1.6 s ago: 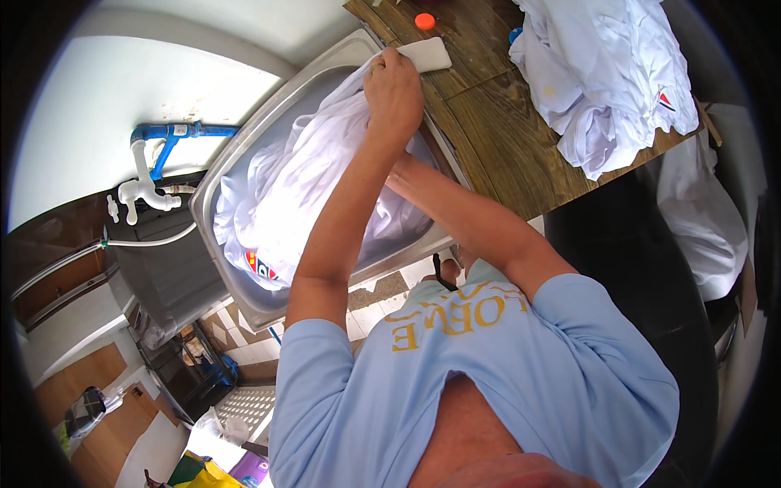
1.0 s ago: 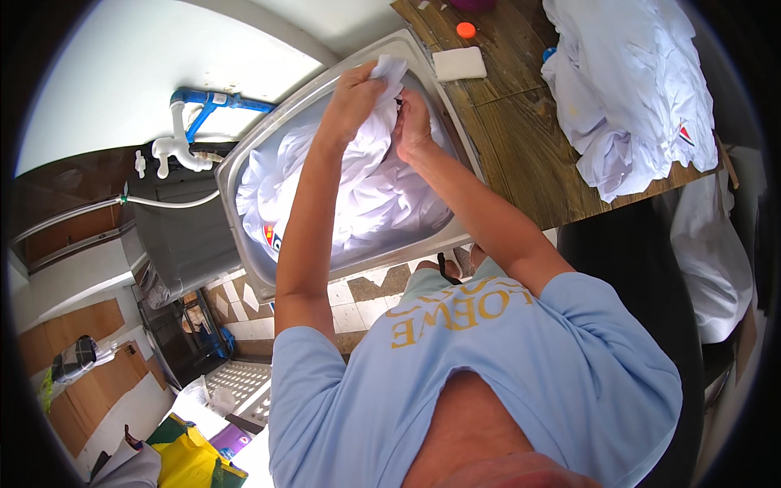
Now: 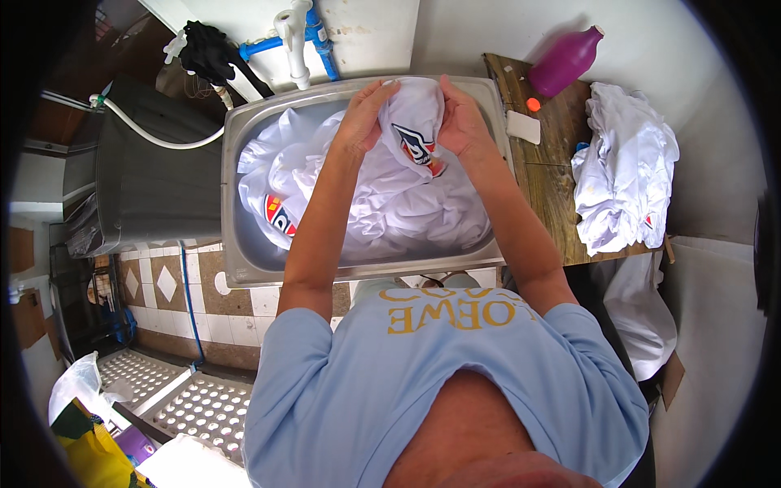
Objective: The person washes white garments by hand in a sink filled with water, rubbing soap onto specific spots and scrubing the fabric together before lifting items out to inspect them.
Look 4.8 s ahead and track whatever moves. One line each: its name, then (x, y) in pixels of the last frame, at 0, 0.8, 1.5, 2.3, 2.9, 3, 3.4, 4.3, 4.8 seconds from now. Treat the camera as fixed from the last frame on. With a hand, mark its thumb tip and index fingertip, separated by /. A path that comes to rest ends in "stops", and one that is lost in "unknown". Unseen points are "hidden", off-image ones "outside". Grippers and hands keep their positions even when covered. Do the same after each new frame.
white T-shirt with colorful logo: (397, 152) (378, 169) (377, 176) (401, 166) (405, 162) (405, 166) (394, 173) (372, 177) (369, 178)
purple plastic bottle: (563, 63) (563, 63) (563, 63) (563, 63) (563, 63) (563, 63) (563, 54) (469, 145) (469, 144)
left hand: (396, 80)/(401, 85) (431, 91)/(424, 95) (441, 93)/(433, 103) (410, 100)/(418, 112) (402, 114)/(415, 117) (402, 115)/(418, 118) (406, 135)/(411, 132) (398, 128)/(396, 121) (407, 134)/(408, 124)
right hand: (444, 75)/(421, 79) (429, 95)/(413, 104) (434, 100)/(416, 111) (442, 91)/(440, 89) (540, 89)/(572, 80) (554, 84)/(596, 83) (536, 63)/(577, 59) (507, 175)/(486, 116) (505, 172)/(485, 115)

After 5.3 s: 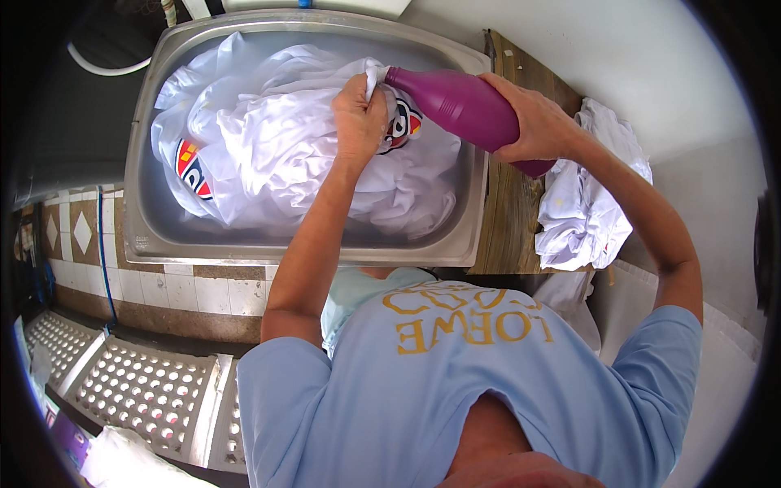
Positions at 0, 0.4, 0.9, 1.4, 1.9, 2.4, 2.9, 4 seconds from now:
white T-shirt with colorful logo: (323, 134) (350, 116) (398, 105) (397, 105) (361, 115) (334, 116) (330, 126) (338, 127)
purple plastic bottle: (470, 112) (480, 118) (598, 82) (604, 83) (604, 83) (604, 83) hidden hidden
left hand: (378, 92)/(384, 86) (403, 70)/(414, 59) (435, 55)/(440, 44) (438, 54)/(442, 51) (399, 57)/(397, 64) (455, 92)/(431, 99) (442, 91)/(430, 93) (411, 70)/(387, 77)
right hand: (503, 150)/(483, 81) (495, 167)/(497, 95) (561, 88)/(603, 89) (565, 76)/(587, 76) (436, 71)/(427, 70) (433, 75)/(404, 69) (430, 87)/(406, 79) (427, 81)/(393, 77)

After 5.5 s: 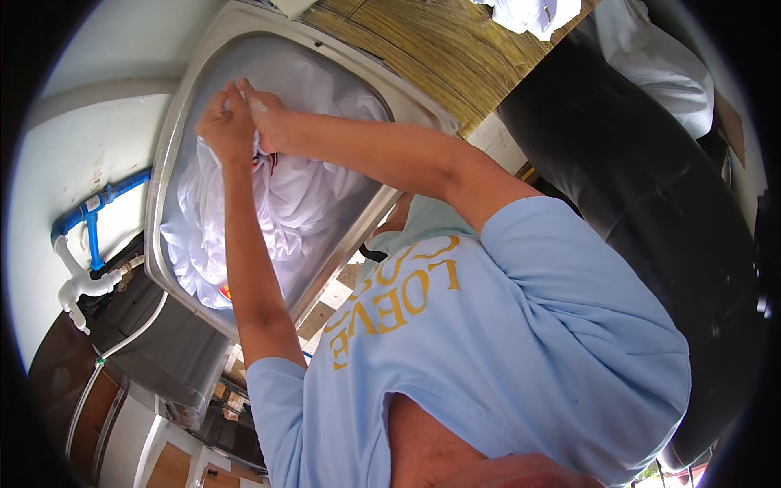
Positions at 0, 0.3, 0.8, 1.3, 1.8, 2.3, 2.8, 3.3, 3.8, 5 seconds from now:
white T-shirt with colorful logo: (262, 177) (245, 179) (253, 167) (240, 180) (247, 169) (257, 169) (246, 172) (258, 167) (274, 162) (251, 164)
left hand: (245, 82)/(243, 102) (255, 79)/(253, 100) (203, 93)/(213, 121) (245, 82)/(253, 107) (260, 70)/(258, 84) (200, 87)/(217, 107) (256, 78)/(253, 94) (199, 90)/(213, 112) (245, 106)/(238, 103) (255, 60)/(256, 66)
right hand: (246, 77)/(235, 101) (251, 73)/(240, 98) (248, 67)/(239, 93) (256, 64)/(245, 94) (261, 63)/(244, 91) (247, 58)/(241, 86) (248, 70)/(225, 97) (234, 55)/(233, 76) (277, 80)/(277, 66) (248, 53)/(234, 78)

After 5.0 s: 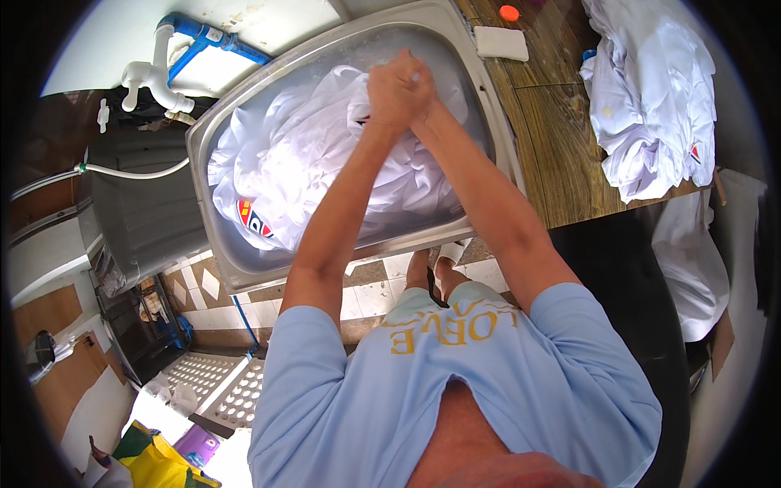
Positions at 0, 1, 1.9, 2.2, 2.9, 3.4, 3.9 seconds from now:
white T-shirt with colorful logo: (342, 134) (336, 145) (348, 133) (345, 137) (322, 143) (352, 134) (340, 140)
left hand: (408, 60)/(404, 65) (287, 54)/(308, 66) (340, 48)/(344, 55) (371, 79)/(359, 77) (384, 52)/(375, 61) (382, 51)/(390, 70) (418, 70)/(408, 79)
right hand: (404, 50)/(380, 59) (378, 56)/(371, 51) (388, 55)/(395, 53) (395, 73)/(407, 66) (384, 56)/(364, 65) (410, 52)/(386, 61) (416, 58)/(389, 67)

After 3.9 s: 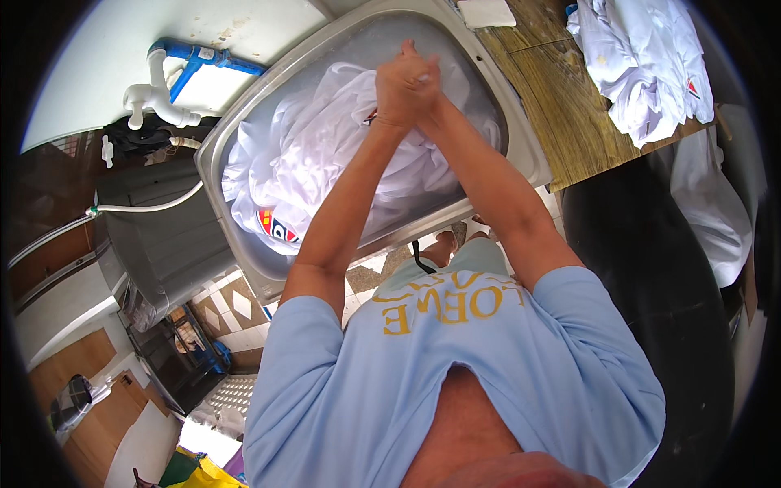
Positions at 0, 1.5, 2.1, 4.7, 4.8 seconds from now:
left hand: (410, 50)/(402, 61) (289, 47)/(313, 61) (364, 67)/(344, 73) (407, 113)/(405, 118) (417, 124)/(414, 124)
right hand: (405, 40)/(382, 53) (401, 18)/(387, 37) (394, 49)/(404, 43) (414, 46)/(438, 45) (415, 48)/(441, 45)

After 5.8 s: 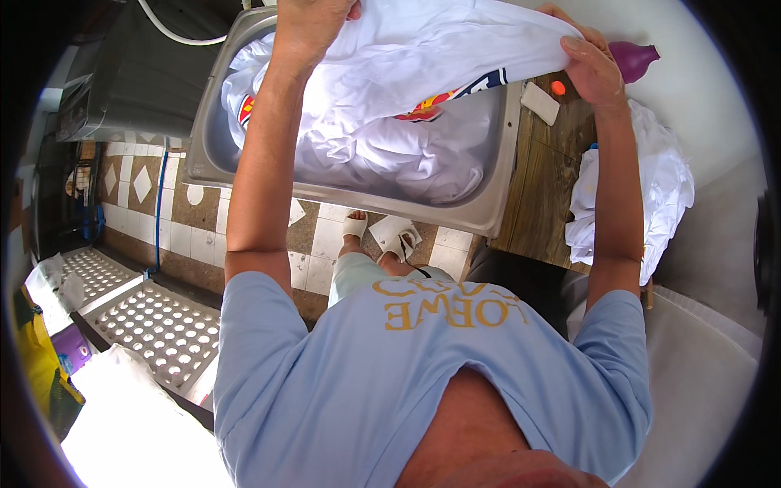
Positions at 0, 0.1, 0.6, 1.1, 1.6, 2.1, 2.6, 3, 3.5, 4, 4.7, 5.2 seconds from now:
white T-shirt with colorful logo: (403, 67) (387, 78) (347, 116) (375, 118) (371, 86) (359, 72) (391, 25) (381, 37) (404, 47) (388, 40) (336, 23) hidden
left hand: outside outside (473, 146)/(464, 136) (356, 93)/(358, 78) (319, 74)/(302, 48) (288, 34)/(285, 35) (332, 19)/(342, 18) (331, 26)/(327, 24) (353, 61)/(324, 53) (295, 0)/(305, 11) unknown
right hand: (548, 39)/(522, 28) (508, 48)/(489, 42) (441, 75)/(428, 92) (465, 129)/(458, 101) (433, 45)/(427, 46) (467, 18)/(442, 22) outside outside outside outside unknown

